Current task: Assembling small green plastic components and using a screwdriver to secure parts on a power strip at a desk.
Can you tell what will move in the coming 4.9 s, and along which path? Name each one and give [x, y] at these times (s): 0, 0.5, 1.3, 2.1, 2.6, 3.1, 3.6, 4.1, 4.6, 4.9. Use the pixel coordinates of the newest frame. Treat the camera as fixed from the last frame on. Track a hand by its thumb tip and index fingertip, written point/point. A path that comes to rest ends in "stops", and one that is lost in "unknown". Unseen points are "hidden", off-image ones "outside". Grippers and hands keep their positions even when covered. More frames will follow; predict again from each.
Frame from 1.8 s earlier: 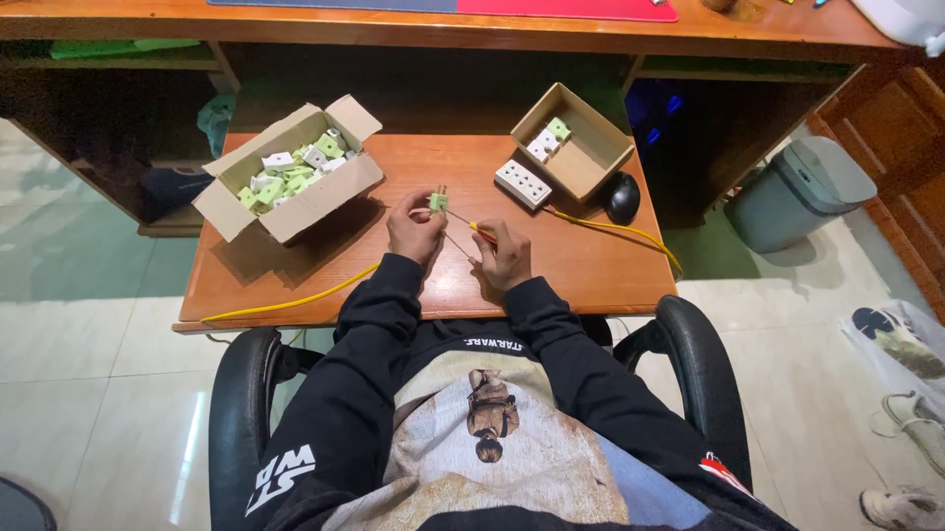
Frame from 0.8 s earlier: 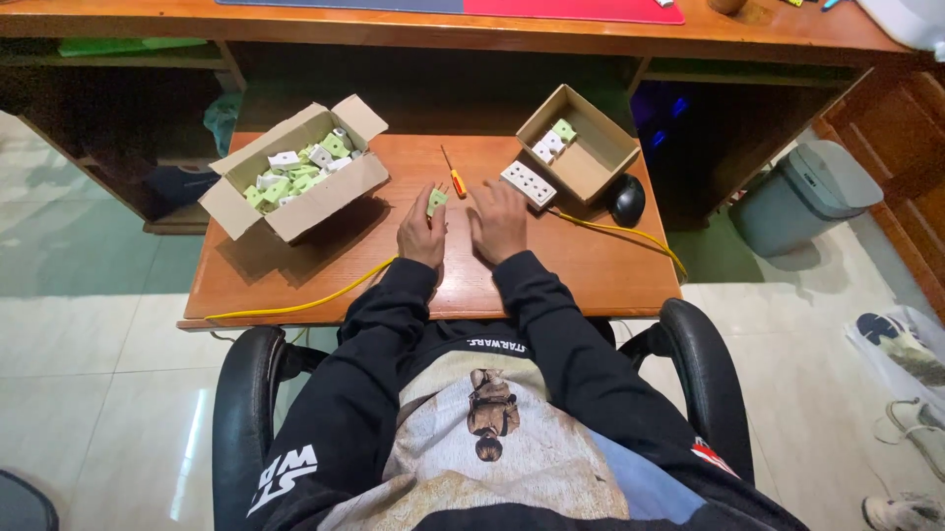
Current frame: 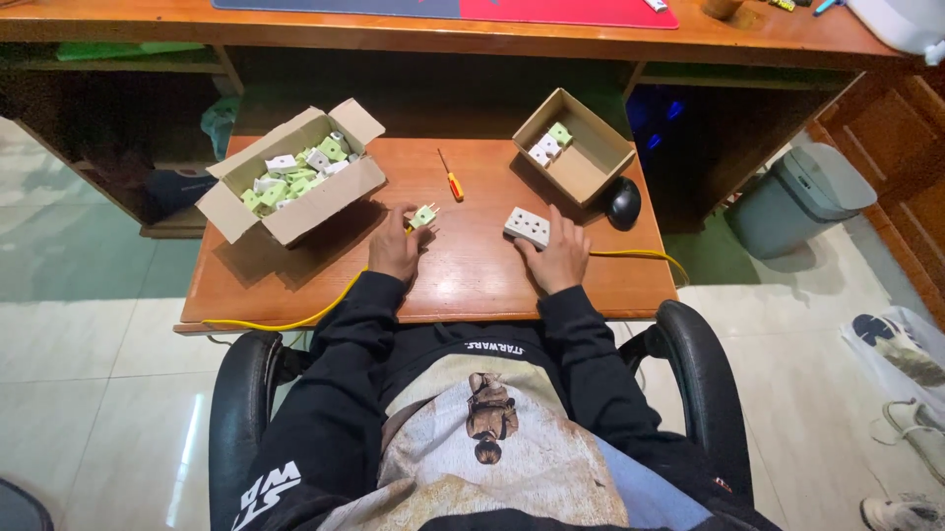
green plug with yellow cord: [424, 217] [431, 223] hidden [443, 245] stops
white power strip: [530, 227] [477, 235] [472, 241] [468, 250] stops
left hand: [427, 225]/[415, 205] [437, 231]/[435, 211] [447, 232]/[442, 224] [513, 416]/[533, 357] [510, 437]/[542, 388] stops
right hand: [517, 242]/[550, 206] [478, 259]/[481, 223] [456, 259]/[458, 215] [487, 447]/[429, 379] [488, 445]/[452, 408] stops

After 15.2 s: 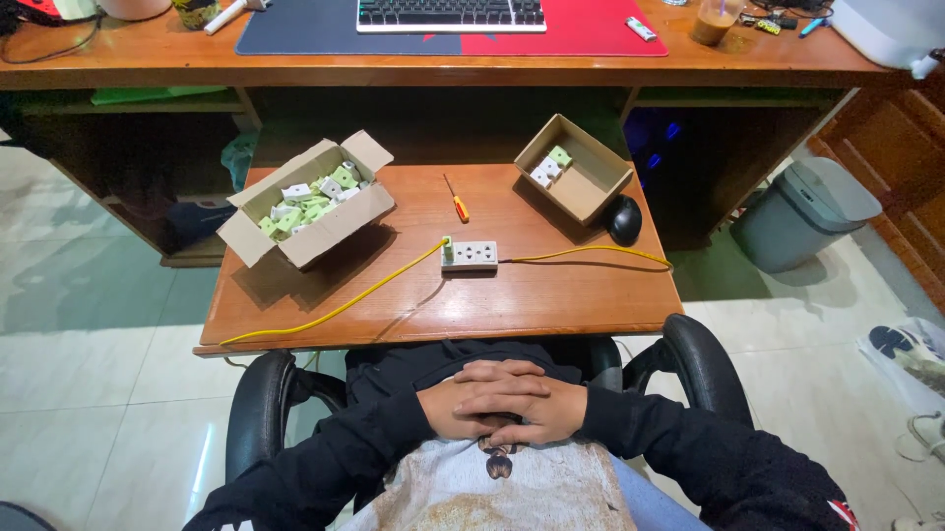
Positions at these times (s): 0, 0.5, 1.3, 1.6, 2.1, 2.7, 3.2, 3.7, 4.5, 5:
green plug with yellow cord: [447, 251] [447, 251] [447, 251] [447, 251] [447, 251] [451, 248] [465, 245] stops
left hand: [519, 434]/[538, 395] [510, 440]/[542, 391] [511, 441]/[542, 392] [513, 438]/[540, 389] [475, 340]/[482, 318] [457, 250]/[456, 234] [471, 244]/[469, 236] [475, 260]/[460, 222] [439, 336]/[438, 295] [437, 335]/[439, 294]
right hand: [491, 438]/[456, 405] [492, 436]/[460, 406] [490, 439]/[457, 408] [491, 438]/[460, 407] [490, 361]/[477, 311] [465, 270]/[467, 238] [465, 271]/[466, 238] [464, 283]/[472, 228] [536, 313]/[530, 290] [564, 248]/[569, 257]

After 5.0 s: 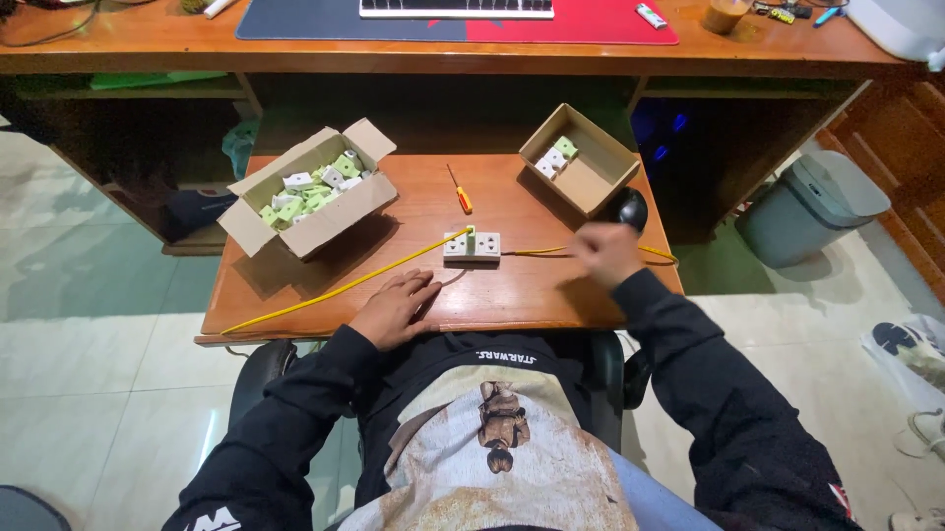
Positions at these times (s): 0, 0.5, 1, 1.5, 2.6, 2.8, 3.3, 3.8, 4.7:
right hand: [569, 241]/[572, 250] [619, 223]/[643, 184] [619, 225]/[628, 196] stops

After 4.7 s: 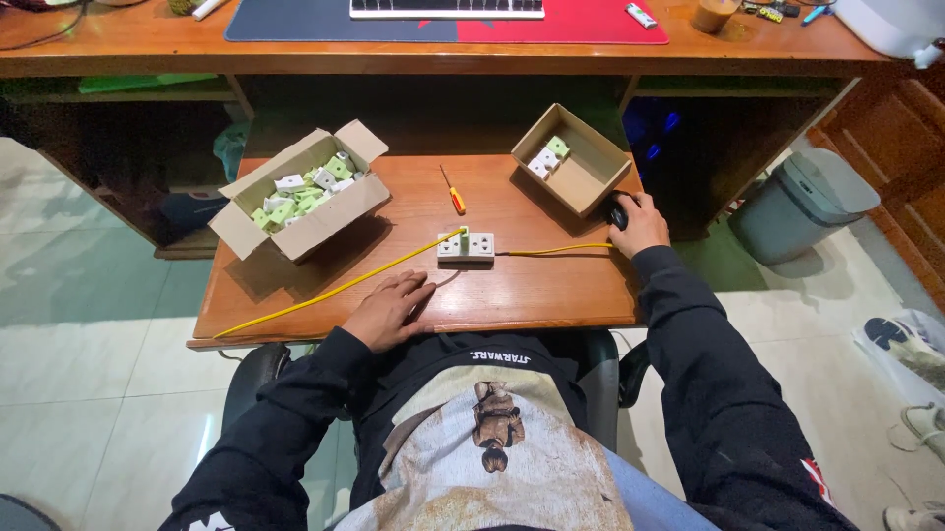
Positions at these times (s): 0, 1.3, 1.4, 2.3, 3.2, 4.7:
left hand: [432, 329]/[435, 288] [433, 328]/[436, 286] [433, 329]/[436, 287] [433, 330]/[435, 288] [469, 259]/[466, 226] [474, 252]/[465, 235]
right hand: [611, 225]/[615, 196] [611, 225]/[614, 196] [611, 224]/[614, 196] [610, 225]/[615, 197] [612, 226]/[617, 196] [512, 225]/[525, 190]

